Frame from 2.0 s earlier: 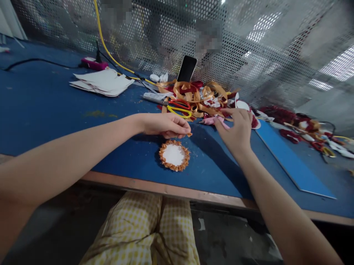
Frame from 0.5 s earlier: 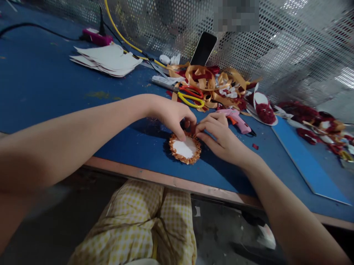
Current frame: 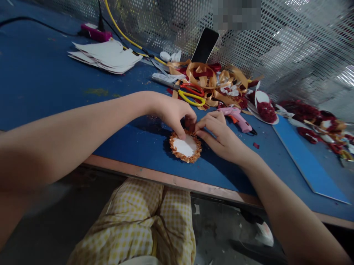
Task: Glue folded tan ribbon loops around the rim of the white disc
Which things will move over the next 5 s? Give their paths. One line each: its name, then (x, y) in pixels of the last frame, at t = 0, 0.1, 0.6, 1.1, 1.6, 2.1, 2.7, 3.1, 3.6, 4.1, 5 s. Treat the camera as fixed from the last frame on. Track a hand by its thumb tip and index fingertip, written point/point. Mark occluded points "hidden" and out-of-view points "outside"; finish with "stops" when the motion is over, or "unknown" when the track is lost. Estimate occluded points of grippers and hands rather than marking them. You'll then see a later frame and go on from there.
white disc with tan ribbon rim: (186, 146) (186, 146) (185, 146) (185, 146) (191, 141) (196, 131) (211, 113) (206, 126) (204, 129) stops
left hand: (184, 139)/(191, 135) (184, 139)/(191, 135) (181, 140)/(189, 135) (187, 142)/(190, 134) (189, 141)/(193, 131) (198, 132)/(202, 128) (209, 111)/(202, 108) (209, 121)/(206, 122) (204, 125)/(196, 126) (204, 125)/(194, 124) (203, 125)/(193, 124)
right hand: (197, 131)/(196, 135) (197, 132)/(195, 135) (195, 133)/(193, 136) (204, 128)/(199, 132) (217, 118)/(207, 122) (224, 118)/(206, 130) (232, 102)/(217, 114) (220, 120)/(224, 116) (212, 122)/(213, 121) stops

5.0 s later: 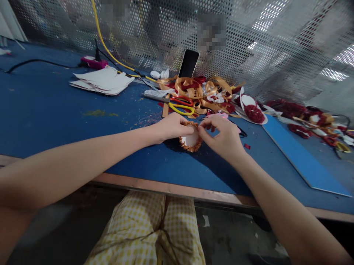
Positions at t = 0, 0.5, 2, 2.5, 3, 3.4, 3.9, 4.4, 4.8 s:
white disc with tan ribbon rim: (190, 137) (195, 137) (190, 104) (179, 102) (189, 114) (186, 116) (183, 115) stops
left hand: (192, 133)/(182, 133) (198, 133)/(196, 135) (189, 102)/(185, 93) (180, 101)/(179, 91) (185, 112)/(183, 102) (182, 113)/(178, 104) (181, 114)/(178, 106) (179, 111)/(175, 105) (178, 112)/(176, 106)
right hand: (201, 128)/(200, 130) (219, 112)/(207, 119) (205, 121)/(200, 115) (202, 127)/(199, 134) (195, 140)/(192, 136) (194, 143)/(194, 147) (196, 143)/(192, 140) (192, 136)/(192, 139) (190, 136)/(191, 139)

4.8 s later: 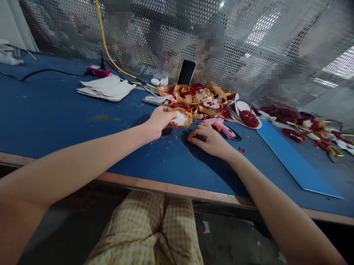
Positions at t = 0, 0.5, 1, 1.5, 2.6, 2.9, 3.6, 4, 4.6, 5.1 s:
right hand: (187, 139)/(188, 142) (200, 142)/(186, 144) (206, 143)/(204, 150) (196, 142)/(192, 141) (191, 148)/(191, 148) (193, 149)/(194, 151) (196, 150)/(196, 152) (194, 153)/(194, 155) (192, 146)/(192, 147) (189, 146)/(188, 150)

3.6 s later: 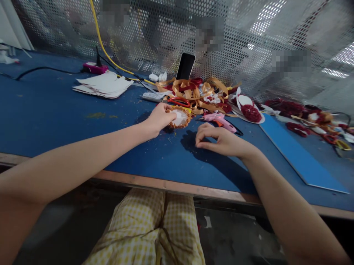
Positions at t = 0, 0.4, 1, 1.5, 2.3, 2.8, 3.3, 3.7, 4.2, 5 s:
white disc with tan ribbon rim: (179, 117) (179, 118) (180, 117) (179, 117) (180, 120) (180, 118) (179, 118) (180, 119) (180, 120) (188, 132)
left hand: (174, 119)/(172, 109) (175, 119)/(172, 110) (175, 119)/(172, 110) (174, 119)/(172, 109) (176, 122)/(174, 111) (175, 121)/(173, 110) (176, 120)/(173, 110) (176, 121)/(174, 111) (177, 121)/(175, 111) (163, 106)/(163, 109)
right hand: (195, 146)/(196, 148) (193, 150)/(193, 152) (192, 142)/(192, 144) (188, 143)/(187, 147) (225, 122)/(226, 132) (199, 131)/(198, 131) (195, 131)/(194, 135) (207, 146)/(207, 147) (203, 159)/(205, 160) (175, 136)/(172, 137)

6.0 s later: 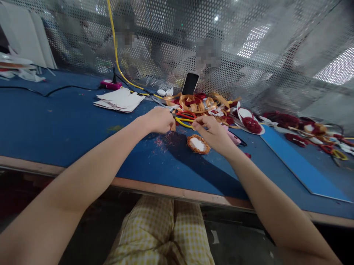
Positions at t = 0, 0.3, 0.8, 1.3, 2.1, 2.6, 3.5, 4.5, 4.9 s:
left hand: (167, 126)/(172, 129) (198, 122)/(199, 130) (197, 135)/(194, 136) (168, 130)/(166, 132) (169, 132)/(169, 134) unknown
right hand: (194, 124)/(194, 128) (199, 123)/(196, 124) (191, 132)/(198, 135) (215, 113)/(208, 127) (211, 115)/(208, 131) (210, 116)/(207, 131) (208, 118)/(207, 132) stops

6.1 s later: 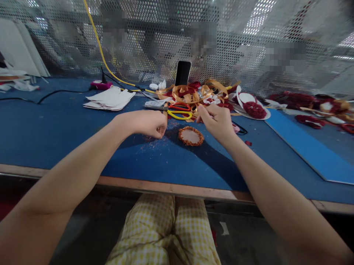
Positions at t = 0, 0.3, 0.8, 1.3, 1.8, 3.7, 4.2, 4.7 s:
left hand: (158, 136)/(158, 140) (156, 136)/(155, 140) (158, 136)/(160, 139) (155, 136)/(155, 139) (155, 129)/(153, 131) (107, 177)/(106, 178) (148, 137)/(149, 141) (147, 136)/(144, 141)
right hand: (197, 107)/(198, 123) (196, 106)/(198, 123) (197, 107)/(198, 123) (198, 105)/(200, 123) (209, 108)/(209, 124) stops

